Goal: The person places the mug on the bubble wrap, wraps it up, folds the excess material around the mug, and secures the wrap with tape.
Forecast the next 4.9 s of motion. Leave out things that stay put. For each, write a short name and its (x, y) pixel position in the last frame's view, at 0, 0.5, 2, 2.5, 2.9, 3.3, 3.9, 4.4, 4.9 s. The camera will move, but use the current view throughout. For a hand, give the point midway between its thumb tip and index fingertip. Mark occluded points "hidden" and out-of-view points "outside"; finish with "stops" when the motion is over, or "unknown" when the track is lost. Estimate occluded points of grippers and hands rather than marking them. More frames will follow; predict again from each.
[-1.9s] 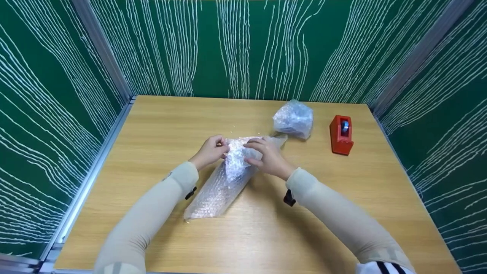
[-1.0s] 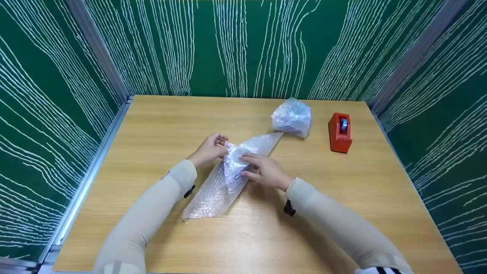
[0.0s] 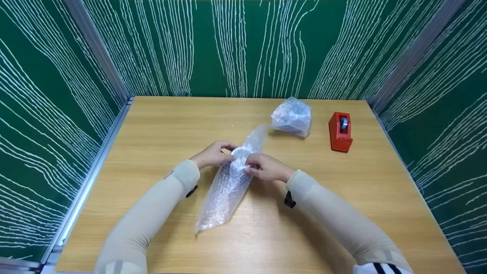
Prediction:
white mug in bubble wrap: (234, 174) (241, 177) (247, 176) stops
right hand: (256, 169) (262, 166) (260, 148) (267, 139) (265, 138) (262, 136) (262, 140) (264, 147) (264, 150)

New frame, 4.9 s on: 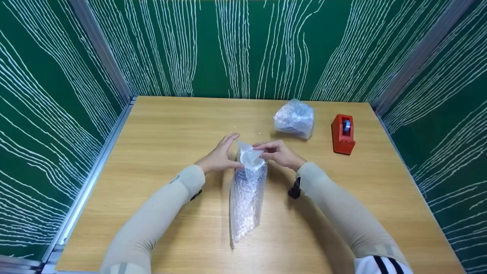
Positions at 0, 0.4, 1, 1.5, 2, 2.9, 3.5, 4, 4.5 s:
white mug in bubble wrap: (249, 180) (249, 180) (248, 182) (249, 178) (255, 170) stops
left hand: (253, 148) (258, 160) (258, 164) (260, 161) (262, 153) stops
right hand: (267, 151) (266, 153) (266, 162) (267, 160) (269, 153) (269, 155) (275, 176) (271, 190) (271, 190)

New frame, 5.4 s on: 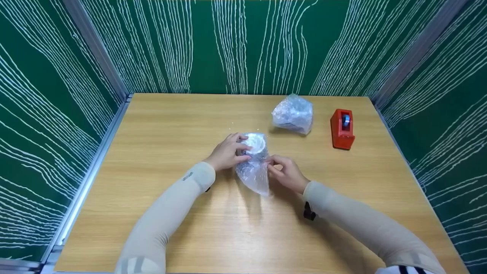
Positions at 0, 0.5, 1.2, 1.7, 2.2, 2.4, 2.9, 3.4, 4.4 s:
left hand: (262, 152) (262, 152) (265, 159) (264, 157) (257, 144) (252, 139) (252, 136) (257, 139) (266, 144)
right hand: (274, 164) (275, 151) (276, 146) (276, 145) stops

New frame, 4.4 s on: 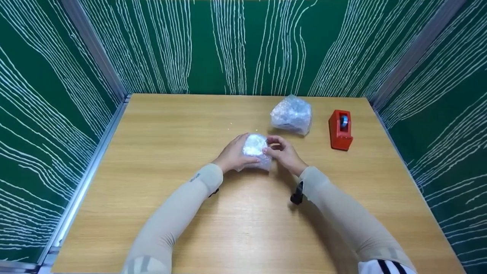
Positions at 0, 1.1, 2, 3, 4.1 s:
right hand: (275, 142) (311, 131) (341, 126) (355, 130) (356, 130)

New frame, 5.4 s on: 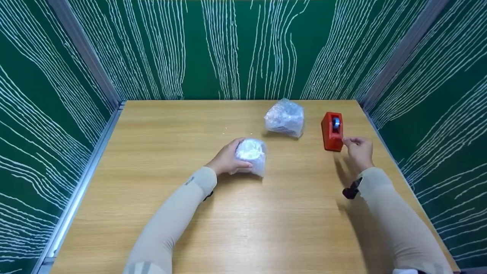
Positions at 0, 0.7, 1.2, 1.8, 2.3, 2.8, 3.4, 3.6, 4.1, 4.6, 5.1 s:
strip of clear tape: hidden (340, 145) (339, 147) (340, 143) (340, 141) (340, 141) (341, 142) (340, 145) (321, 142) (304, 140) (289, 139)
right hand: (354, 137) (354, 148) (354, 151) (349, 140) (349, 140) (347, 141) (350, 142) (348, 144) (328, 140) (313, 137) (298, 138)

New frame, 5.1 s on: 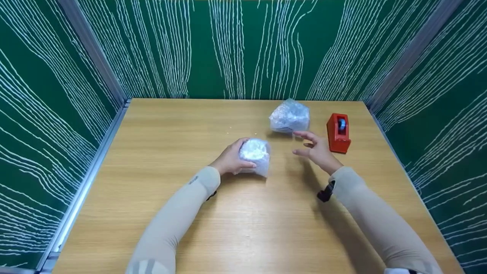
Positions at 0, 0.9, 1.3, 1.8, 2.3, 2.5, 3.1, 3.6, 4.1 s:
strip of clear tape: (294, 140) (263, 145) (257, 145) (259, 143) (258, 144) (258, 144) hidden hidden hidden
right hand: (303, 139) (273, 145) stops

